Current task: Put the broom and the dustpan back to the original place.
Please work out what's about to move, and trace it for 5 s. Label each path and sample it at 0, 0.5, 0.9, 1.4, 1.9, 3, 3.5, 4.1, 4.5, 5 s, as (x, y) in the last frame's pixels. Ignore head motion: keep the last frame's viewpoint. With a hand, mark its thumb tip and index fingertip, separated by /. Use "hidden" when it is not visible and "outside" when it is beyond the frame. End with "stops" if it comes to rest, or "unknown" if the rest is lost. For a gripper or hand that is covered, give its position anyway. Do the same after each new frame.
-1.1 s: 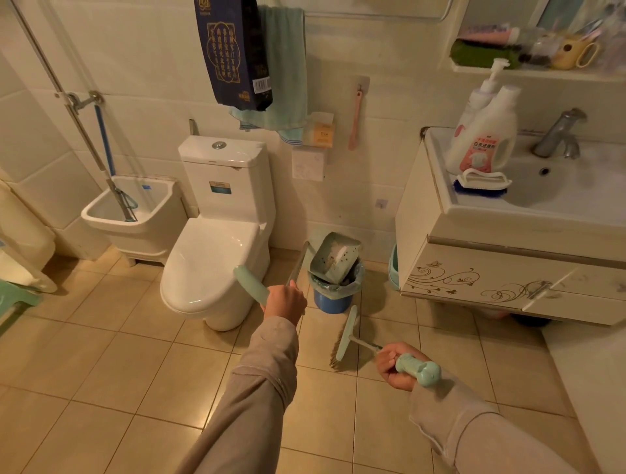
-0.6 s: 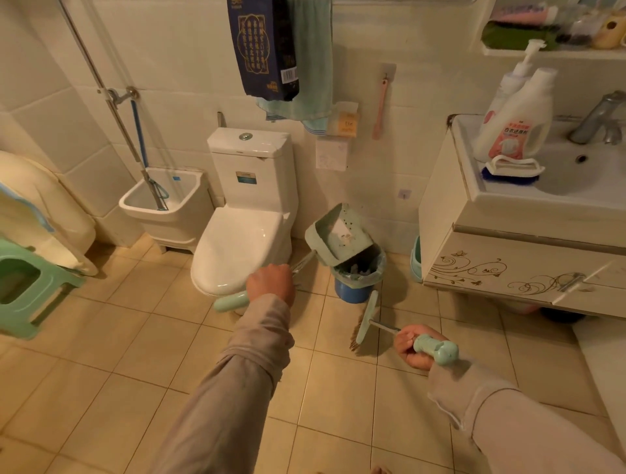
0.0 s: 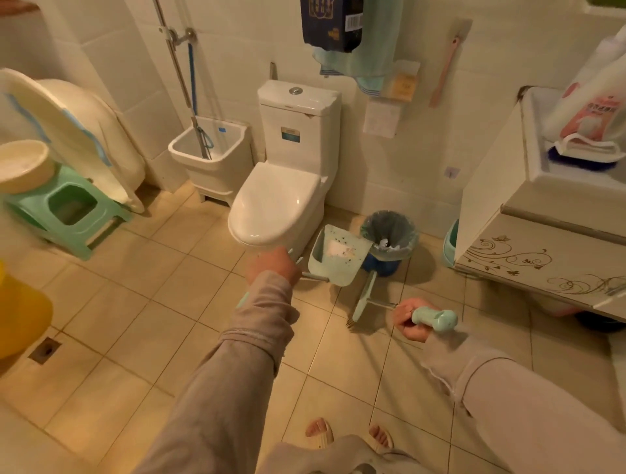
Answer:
green long-handled dustpan: (338, 255) (312, 294) (285, 333) (247, 368) (184, 374) (76, 257) (71, 207) (88, 164) (115, 143) (133, 112)
green broom with metal shaft: (389, 307) (351, 320) (334, 317) (285, 335) (212, 331) (86, 223) (80, 177) (93, 139) (122, 119) (136, 90)
left hand: (292, 270)/(283, 265) (257, 308)/(249, 308) (236, 338)/(232, 337) (197, 383)/(197, 382) (131, 369)/(130, 367) (31, 240)/(36, 239) (45, 190)/(50, 187) (79, 137)/(87, 137) (119, 110)/(126, 114) (151, 83)/(157, 88)
right hand: (399, 314)/(406, 306) (362, 316)/(367, 310) (335, 313)/(337, 311) (277, 320)/(277, 320) (203, 311)/(203, 311) (78, 209)/(69, 206) (78, 167)/(69, 164) (104, 122)/(92, 116) (134, 106)/(124, 100) (148, 80)/(144, 76)

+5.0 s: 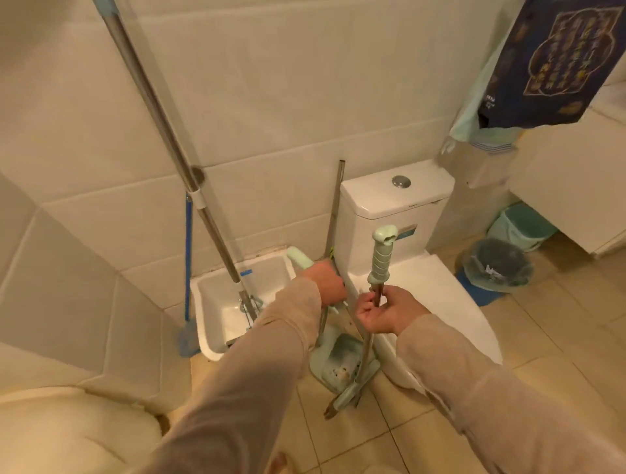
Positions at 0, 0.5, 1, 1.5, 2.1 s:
green long-handled dustpan: (338, 361) (316, 316) (317, 270) (311, 258) (308, 245)
green broom with metal shaft: (371, 327) (341, 291) (333, 240) (322, 224) (322, 218)
left hand: (325, 287)/(328, 288) (308, 260)/(316, 263) (312, 216)/(315, 221) (307, 205)/(310, 206) (306, 186)/(317, 175)
right hand: (363, 293)/(371, 293) (345, 260)/(350, 262) (337, 214)/(335, 214) (323, 197)/(319, 195) (319, 183)/(322, 188)

